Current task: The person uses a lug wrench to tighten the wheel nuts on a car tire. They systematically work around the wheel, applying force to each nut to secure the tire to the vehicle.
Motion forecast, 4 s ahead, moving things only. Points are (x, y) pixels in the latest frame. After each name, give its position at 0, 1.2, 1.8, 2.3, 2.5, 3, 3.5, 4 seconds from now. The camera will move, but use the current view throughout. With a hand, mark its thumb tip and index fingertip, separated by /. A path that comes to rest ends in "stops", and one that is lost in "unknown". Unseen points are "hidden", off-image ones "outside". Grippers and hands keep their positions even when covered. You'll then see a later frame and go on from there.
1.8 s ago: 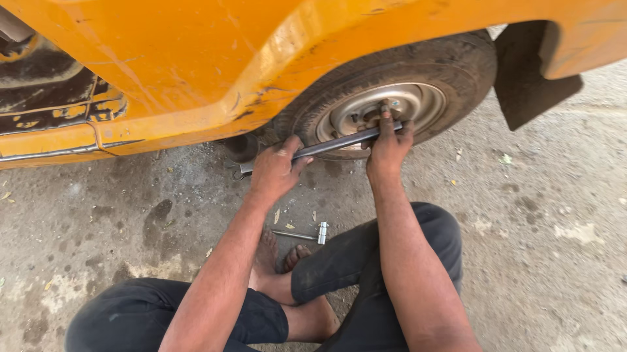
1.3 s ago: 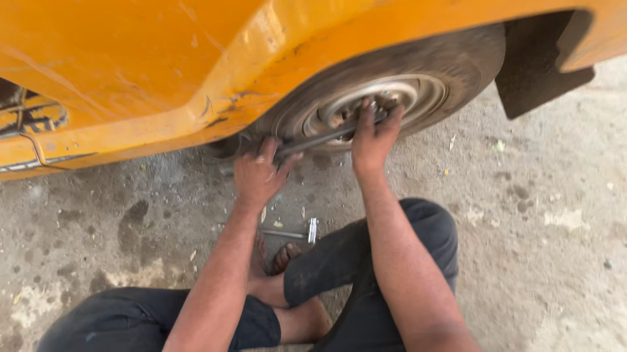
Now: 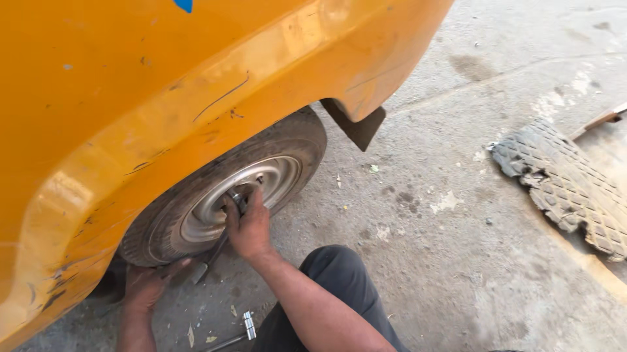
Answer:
long steel lug wrench: (218, 244) (224, 255) (211, 260) (225, 238) (243, 232) (237, 237) (229, 251) (196, 272)
left hand: (192, 261)/(167, 233) (190, 247)/(158, 226) (194, 248)/(156, 228) (192, 243)/(171, 227) (200, 251)/(162, 237) (196, 246)/(161, 222) (198, 237)/(175, 219) (185, 241)/(173, 225)
right hand: (227, 198)/(241, 188) (249, 205)/(261, 202) (223, 206)/(236, 199) (255, 184)/(264, 178) (257, 183)/(268, 180) (269, 181)/(278, 172) (261, 199)/(271, 195) (229, 212)/(236, 206)

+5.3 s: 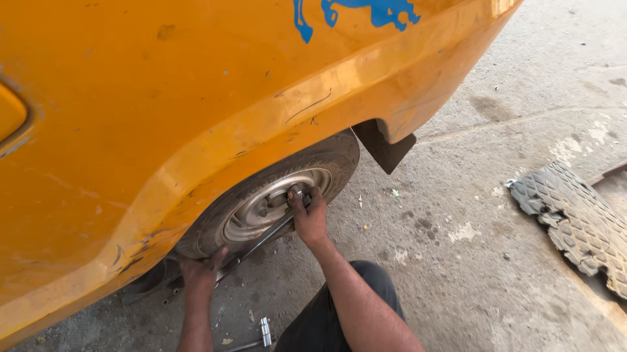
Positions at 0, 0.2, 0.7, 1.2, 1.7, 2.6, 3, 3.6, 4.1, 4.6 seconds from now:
long steel lug wrench: (261, 243) (253, 247) (255, 254) (244, 257) (242, 251) (246, 251) (246, 258) (235, 270) (255, 244) (263, 239)
left hand: (228, 250)/(194, 230) (219, 246)/(184, 227) (215, 243)/(177, 227) (218, 243)/(181, 225) (211, 238)/(170, 222) (207, 237)/(180, 220) (229, 252)/(190, 229) (228, 252)/(200, 224) (211, 250)/(172, 224) (219, 253)/(181, 224)
right hand: (292, 194)/(300, 188) (294, 191)/(303, 185) (286, 210)/(293, 210) (265, 222)/(275, 217) (264, 203)/(271, 203) (294, 198)/(297, 200) (276, 215)/(281, 217) (257, 217)/(266, 214) (275, 199)/(282, 199) (290, 197)/(300, 197)

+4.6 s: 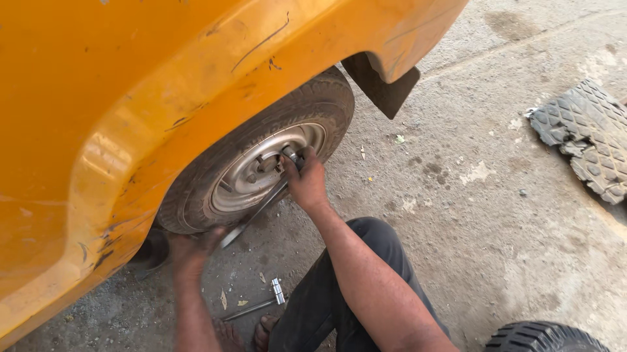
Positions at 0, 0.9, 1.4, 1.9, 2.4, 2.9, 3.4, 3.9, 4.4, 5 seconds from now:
long steel lug wrench: (261, 205) (230, 238) (237, 235) (238, 227) (265, 201) (268, 203) (256, 225) (242, 233) (214, 240) (192, 275)
left hand: (218, 223)/(175, 199) (212, 209)/(180, 195) (205, 207)/(195, 194) (194, 214)/(148, 207) (186, 212)/(144, 197) (182, 223)/(151, 207) (191, 220)/(159, 206) (214, 220)/(175, 204) (212, 201)/(160, 187) (218, 282)/(201, 282)
right hand: (283, 158)/(295, 157) (265, 180)/(270, 182) (258, 185)/(267, 191) (250, 181)/(260, 178) (277, 156)/(285, 151) (284, 156)/(294, 156) (275, 179)/(281, 181) (264, 184)/(269, 187) (252, 183)/(254, 184) (253, 167)/(245, 182)

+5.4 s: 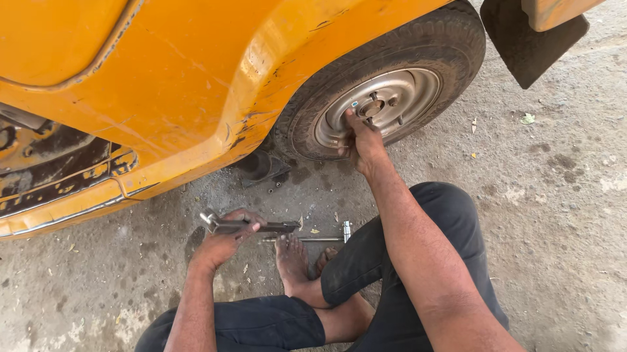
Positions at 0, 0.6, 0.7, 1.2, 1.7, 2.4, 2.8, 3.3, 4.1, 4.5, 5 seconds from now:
long steel lug wrench: (251, 226) (250, 221) (250, 221) (253, 220) (252, 219) (252, 218) (252, 218) (253, 216) (252, 216) (253, 222) (264, 209)
small metal lug nut: (357, 114) (357, 116) (354, 115) (355, 116) (355, 116) (356, 117) (358, 118) (359, 119) (360, 132) (316, 197) (327, 193)
left hand: (262, 226)/(260, 225) (262, 218)/(262, 216) (264, 216)/(265, 215) (266, 215)/(267, 209) (268, 217)/(268, 209) (267, 213)/(268, 205) (266, 212)/(267, 204) (269, 211)/(270, 202) (269, 211)/(271, 202) (271, 220)/(273, 211) (285, 216)/(280, 214)
right hand: (351, 113)/(343, 127) (355, 114)/(345, 128) (356, 112)/(344, 128) (355, 115)/(345, 129) (357, 112)/(347, 130) (353, 115)/(353, 127) (360, 113)/(356, 130) (357, 117)/(351, 132) (358, 123)/(353, 134) (303, 197)/(317, 195) (321, 199)/(331, 194)

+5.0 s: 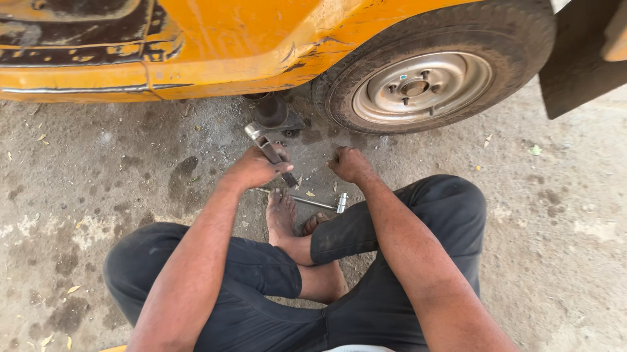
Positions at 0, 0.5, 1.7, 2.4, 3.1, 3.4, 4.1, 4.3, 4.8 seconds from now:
long steel lug wrench: (272, 155) (296, 150) (368, 119) (369, 127) (374, 124) (376, 131) (362, 131) (369, 135) (358, 135)
left hand: (292, 169)/(286, 166) (306, 161)/(294, 146) (334, 128)/(324, 113) (345, 133)/(327, 125) (344, 137)/(323, 133) (339, 146)/(329, 120) (327, 113)/(315, 86) (344, 140)/(316, 99) (335, 115)/(320, 84)
right hand: (326, 165)/(337, 164) (315, 153)/(310, 129) (442, 102)/(431, 96) (450, 101)/(435, 96) (443, 90)/(430, 96) (440, 90)/(433, 96) (439, 98)/(431, 102) (433, 101)/(428, 104) (419, 106)/(409, 114)

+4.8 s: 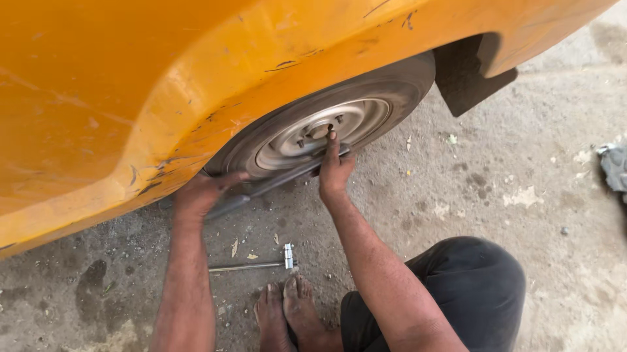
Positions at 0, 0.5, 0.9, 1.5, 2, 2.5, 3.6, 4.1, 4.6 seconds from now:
long steel lug wrench: (282, 179) (272, 183) (255, 176) (286, 170) (302, 167) (286, 175) (304, 166) (303, 171) (313, 171)
left hand: (245, 175)/(218, 144) (255, 181)/(226, 143) (261, 147)/(249, 120) (255, 162)/(246, 143) (255, 178)/(216, 150) (247, 170)/(209, 131) (269, 177)/(235, 158) (280, 197)/(266, 186) (264, 216)/(256, 198)
right hand: (333, 134)/(327, 141) (298, 150)/(299, 152) (315, 131)/(304, 137) (321, 125)/(317, 137) (317, 124)/(323, 124) (321, 119)/(317, 131) (323, 124)/(334, 135) (326, 126)/(333, 139) (361, 121)/(349, 129)

